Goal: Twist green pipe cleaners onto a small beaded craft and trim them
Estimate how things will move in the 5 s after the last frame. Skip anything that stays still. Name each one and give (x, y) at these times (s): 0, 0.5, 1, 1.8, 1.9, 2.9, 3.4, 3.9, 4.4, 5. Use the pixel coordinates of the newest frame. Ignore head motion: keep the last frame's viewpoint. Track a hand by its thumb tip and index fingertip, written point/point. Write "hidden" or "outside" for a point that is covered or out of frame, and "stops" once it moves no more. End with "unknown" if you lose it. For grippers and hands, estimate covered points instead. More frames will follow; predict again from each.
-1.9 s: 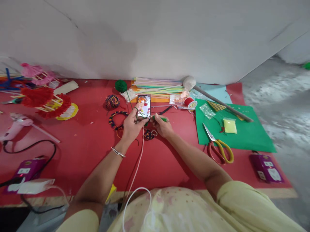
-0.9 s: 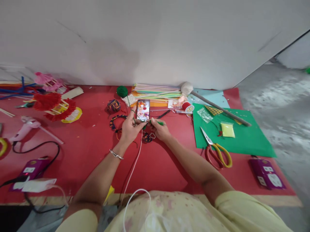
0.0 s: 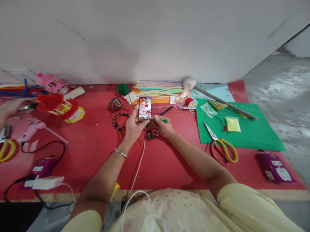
left hand: (150, 121)/(139, 106) (150, 120)/(139, 106) (150, 121)/(139, 106) (150, 122)/(140, 106) (150, 122)/(140, 106) (151, 122)/(140, 106) (150, 121)/(140, 107) (148, 119)/(138, 106) (147, 119)/(139, 107) (138, 115)/(136, 104)
right hand: (155, 117)/(151, 119) (155, 117)/(152, 120) (155, 116)/(152, 120) (155, 117)/(152, 119) (154, 117)/(152, 120) (154, 117)/(152, 119) (154, 118)/(150, 117) (149, 124)/(149, 119) stops

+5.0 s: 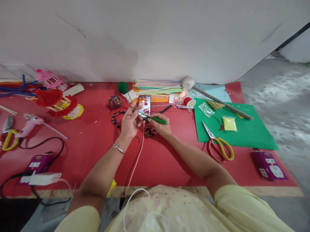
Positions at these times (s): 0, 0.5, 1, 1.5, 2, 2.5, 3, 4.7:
left hand: (138, 111)/(136, 102) (131, 108)/(135, 116) (128, 109)/(122, 106) (141, 112)/(142, 124) (143, 113)/(143, 116) (145, 115)/(144, 118) (148, 118)/(144, 119) (148, 118)/(145, 113)

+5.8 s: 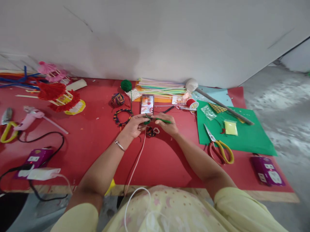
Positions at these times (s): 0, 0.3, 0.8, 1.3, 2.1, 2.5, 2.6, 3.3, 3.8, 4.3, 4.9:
green-handled crochet hook: (162, 121) (162, 121) (164, 121) (163, 120) (171, 121) (161, 120) (161, 120) (176, 119) (182, 121) stops
small green crocheted yarn piece: (147, 122) (146, 122) (145, 123) (148, 125) (150, 122) (150, 125) (151, 125) (174, 136) (175, 143) stops
scissors with red and yellow handles: (217, 145) (217, 145) (217, 145) (217, 145) (217, 145) (217, 145) (217, 145) (217, 145) (217, 145) (224, 146) (168, 148)
left hand: (150, 121)/(152, 116) (148, 121)/(151, 116) (147, 121)/(151, 117) (150, 123)/(153, 119) (151, 121)/(151, 118) (152, 122)/(154, 121) (152, 123)/(154, 122) (153, 125)/(154, 126) (153, 126)/(152, 127) (153, 126)/(153, 127) (153, 123)/(153, 123)
right hand: (155, 122)/(152, 118) (155, 123)/(152, 118) (156, 124)/(153, 120) (159, 119)/(152, 122) (167, 118)/(161, 116) (152, 122)/(152, 121) (152, 121)/(151, 120) (170, 125)/(176, 118) (214, 151)/(218, 141) (217, 154)/(226, 143) (170, 137)/(158, 148)

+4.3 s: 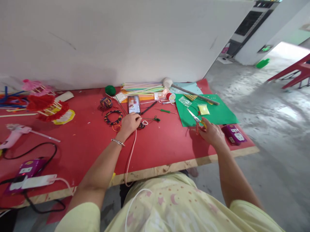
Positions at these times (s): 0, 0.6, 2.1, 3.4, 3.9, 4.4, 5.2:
small green crocheted yarn piece: (157, 119) (157, 119) (157, 119) (151, 113) (148, 114) (147, 113) hidden
scissors with red and yellow handles: (200, 122) (156, 132) (154, 129) (174, 120) (190, 116) (193, 118) (193, 118)
left hand: (141, 118)/(141, 119) (140, 114)/(140, 115) (143, 115)/(140, 117) (146, 117)/(141, 119) (145, 117)/(142, 116) (140, 114)/(137, 118) (131, 113)/(130, 115)
right hand: (195, 129)/(200, 119) (156, 121)/(148, 133) (155, 120)/(145, 130) (169, 121)/(171, 116) (185, 117)/(183, 114) (149, 116)/(148, 116) (133, 115)/(126, 112)

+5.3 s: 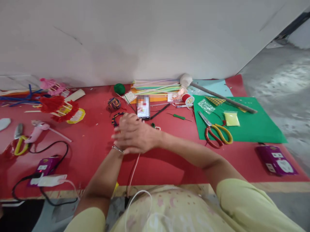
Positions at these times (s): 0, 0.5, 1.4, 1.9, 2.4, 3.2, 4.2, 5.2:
left hand: (140, 121)/(138, 122) (133, 115)/(134, 115) (152, 130)/(152, 127) (153, 127)/(152, 127) (156, 128)/(153, 127) (157, 128)/(155, 124) (154, 124)/(155, 122) (154, 124)/(155, 123)
right hand: (128, 147)/(119, 142) (145, 112)/(141, 108) (159, 132)/(155, 127) (158, 127)/(157, 127) (160, 125)/(159, 124) (158, 127)/(155, 126) (158, 125)/(155, 123) (158, 125)/(157, 126)

